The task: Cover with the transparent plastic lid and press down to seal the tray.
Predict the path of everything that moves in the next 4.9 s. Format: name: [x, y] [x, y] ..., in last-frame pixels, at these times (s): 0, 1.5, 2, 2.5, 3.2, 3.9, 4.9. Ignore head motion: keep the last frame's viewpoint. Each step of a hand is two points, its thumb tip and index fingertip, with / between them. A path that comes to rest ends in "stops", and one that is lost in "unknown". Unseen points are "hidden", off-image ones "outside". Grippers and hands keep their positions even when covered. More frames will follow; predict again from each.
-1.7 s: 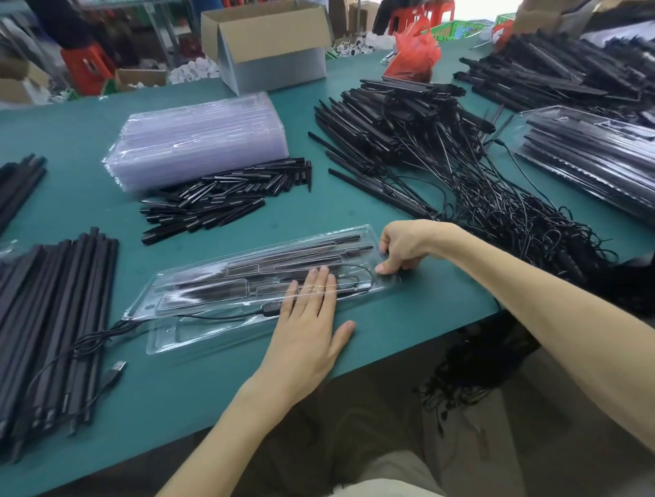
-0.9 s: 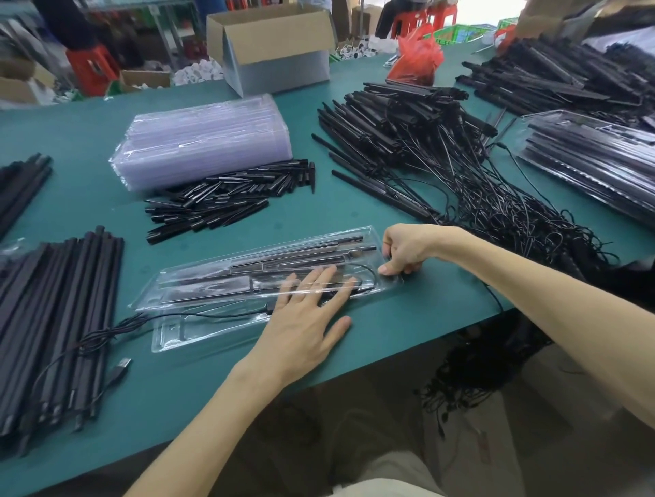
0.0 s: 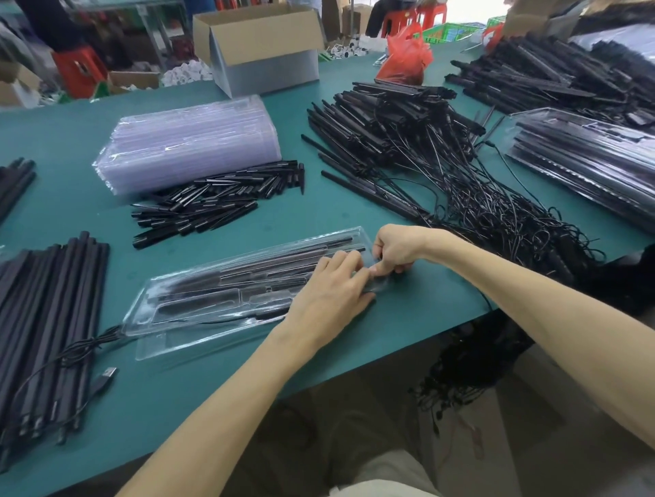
clear plastic clamshell tray with black rods and USB cable: [256, 291] [254, 289] [253, 292] [251, 290] [249, 288] [248, 291] [242, 289]
left hand: [370, 294]/[362, 277] [361, 284]/[353, 282] [361, 278]/[355, 274] [353, 272]/[354, 279] [353, 267]/[352, 276] [353, 277]/[353, 278] [345, 280]/[355, 290]
right hand: [370, 272]/[379, 266] [365, 271]/[368, 266] [352, 260]/[365, 273] [348, 256]/[371, 267] [354, 264]/[373, 266] [357, 269]/[375, 274] [356, 259]/[379, 267]

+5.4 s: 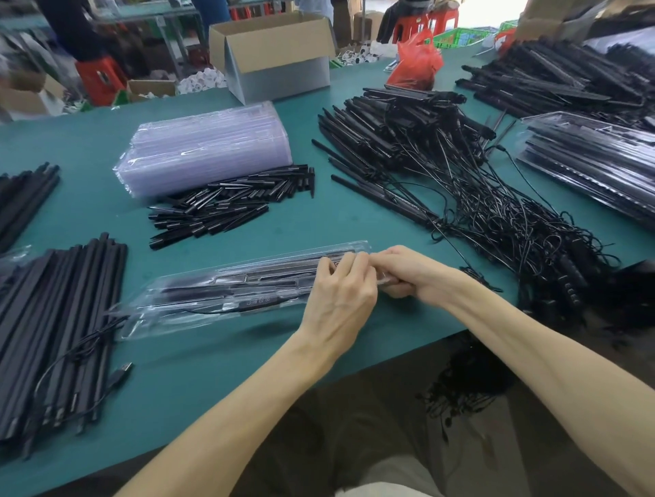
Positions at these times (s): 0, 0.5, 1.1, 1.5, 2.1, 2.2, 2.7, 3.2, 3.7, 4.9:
clear plastic clamshell tray with black rods and USB cable: [256, 289] [256, 289] [256, 290] [250, 295] [249, 293] [252, 292] [258, 289] [284, 273] [286, 269] [281, 265]
left hand: [351, 278]/[360, 283] [350, 276]/[360, 279] [367, 277]/[353, 277] [356, 282]/[340, 293] [359, 296]/[344, 298] [356, 298]/[346, 298] [352, 304]/[353, 292] [281, 310]/[276, 280] [272, 293]/[277, 281] [270, 270]/[270, 270]
right hand: [366, 264]/[386, 270] [367, 263]/[389, 273] [362, 267]/[371, 277] [352, 270]/[367, 287] [358, 283]/[361, 290] [359, 284]/[361, 287] [363, 275]/[370, 279] [386, 251]/[393, 251] [311, 305]/[309, 275] [304, 253]/[307, 262]

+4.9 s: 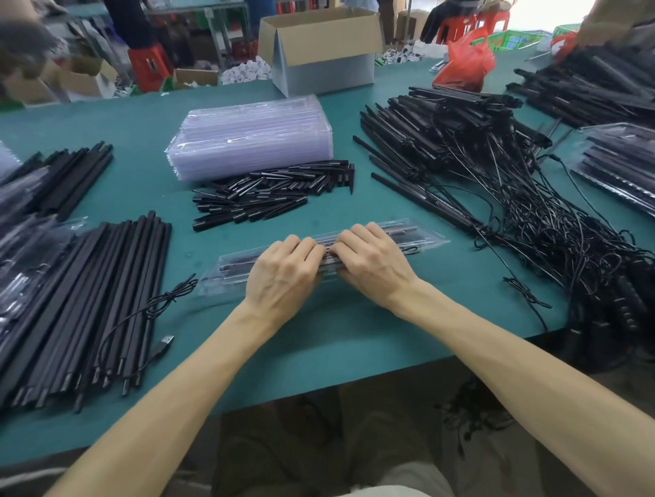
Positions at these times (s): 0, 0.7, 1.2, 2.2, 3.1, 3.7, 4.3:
clear plastic clamshell tray with black rods and USB cable: [321, 256] [323, 254] [322, 253] [324, 255] [340, 254] [355, 253] [352, 260]
left hand: [311, 260]/[311, 260] [309, 257]/[307, 252] [311, 254]/[307, 253] [303, 263]/[303, 264] [281, 283]/[291, 266] [259, 289]/[254, 284] [240, 289]/[246, 265]
right hand: [346, 247]/[348, 256] [345, 248]/[345, 250] [344, 246]/[346, 249] [350, 249]/[349, 254] [370, 261]/[364, 261] [332, 288]/[327, 269] [336, 302]/[330, 264]

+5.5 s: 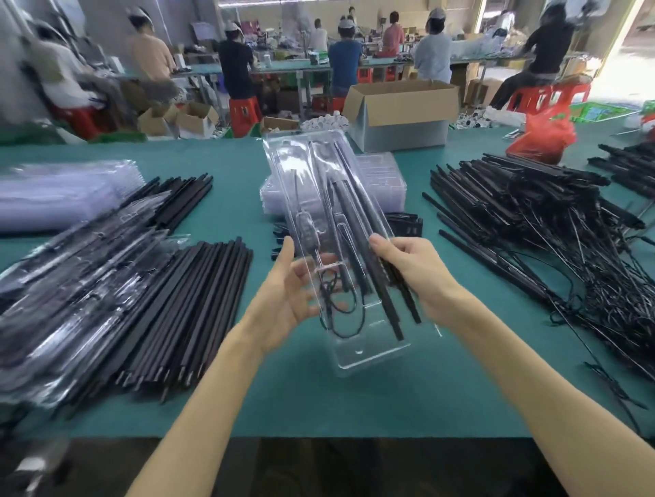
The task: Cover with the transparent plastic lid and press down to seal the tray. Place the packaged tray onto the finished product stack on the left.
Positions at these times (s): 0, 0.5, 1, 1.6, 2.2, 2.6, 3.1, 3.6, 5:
clear plastic clamshell tray with black rods and USB cable: [343, 246] [326, 181] [274, 156] [231, 170] [228, 197] [235, 202] [240, 197] stops
left hand: [295, 241]/[337, 261] [309, 267]/[324, 258] [282, 212]/[281, 198] [236, 195]/[238, 190] [221, 210]/[210, 215] [215, 236]/[211, 233] [211, 209]/[199, 209] [326, 190]/[324, 182] [326, 188]/[325, 188]
right hand: [370, 233]/[380, 268] [348, 181]/[378, 207] [364, 252]/[353, 265] [375, 304]/[369, 313] [378, 303]/[371, 313] [377, 303]/[370, 313] [375, 304]/[368, 315] [374, 305]/[368, 310] [372, 270]/[367, 280]

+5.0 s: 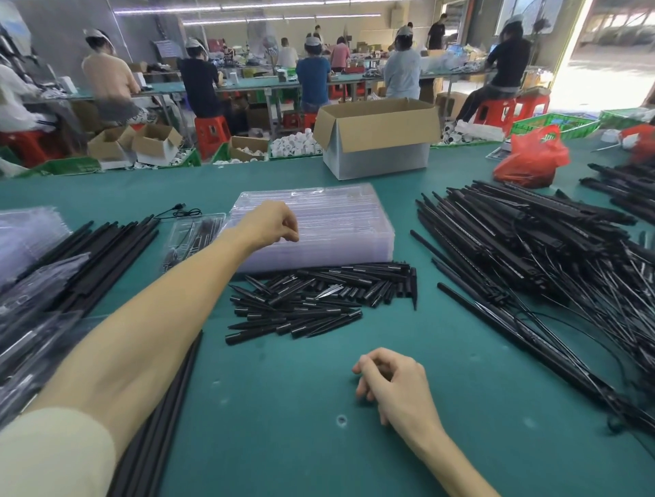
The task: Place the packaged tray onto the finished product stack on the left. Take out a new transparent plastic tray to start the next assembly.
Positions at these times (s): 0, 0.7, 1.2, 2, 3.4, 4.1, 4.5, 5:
clear plastic clamshell tray: hidden [304, 207] [307, 206] [305, 113] outside [360, 495] [359, 475] [375, 483]
left hand: [295, 239]/[294, 239] [294, 224]/[290, 218] [288, 214]/[291, 218] [274, 145]/[280, 152] outside/[343, 479] [347, 473]/[321, 399] [353, 463]/[328, 395] [279, 411]/[282, 390]
right hand: [362, 361]/[357, 378] [361, 362]/[356, 380] [362, 357]/[357, 374] [362, 357]/[357, 371] [516, 362]/[476, 360] [422, 428]/[420, 373] [424, 413]/[418, 365] [371, 443]/[371, 383]

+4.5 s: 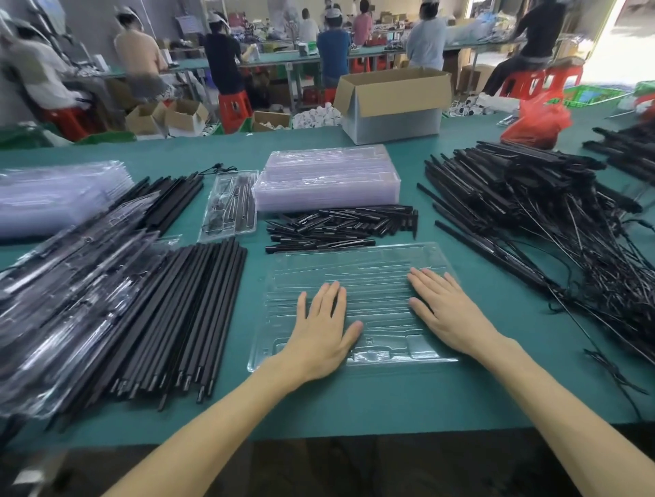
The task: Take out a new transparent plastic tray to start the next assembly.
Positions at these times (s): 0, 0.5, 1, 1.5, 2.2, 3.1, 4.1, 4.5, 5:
long black rod: hidden hidden hidden [206, 317] [321, 286] [361, 276] [364, 302] [362, 305] [357, 306]
left hand: [358, 320]/[342, 285] [307, 289]/[308, 280] [217, 287]/[213, 269] [220, 271]/[213, 266] [309, 254]/[316, 255] [300, 268]/[295, 271] [302, 303]/[299, 296] [318, 304]/[317, 303] [376, 305]/[375, 296]
right hand: [412, 298]/[411, 270] [372, 312]/[373, 278] [371, 310]/[373, 276] [371, 309]/[373, 276] [371, 311]/[381, 268] [432, 283]/[427, 281] [436, 296]/[429, 290] [439, 295]/[431, 294] [437, 297]/[429, 296]

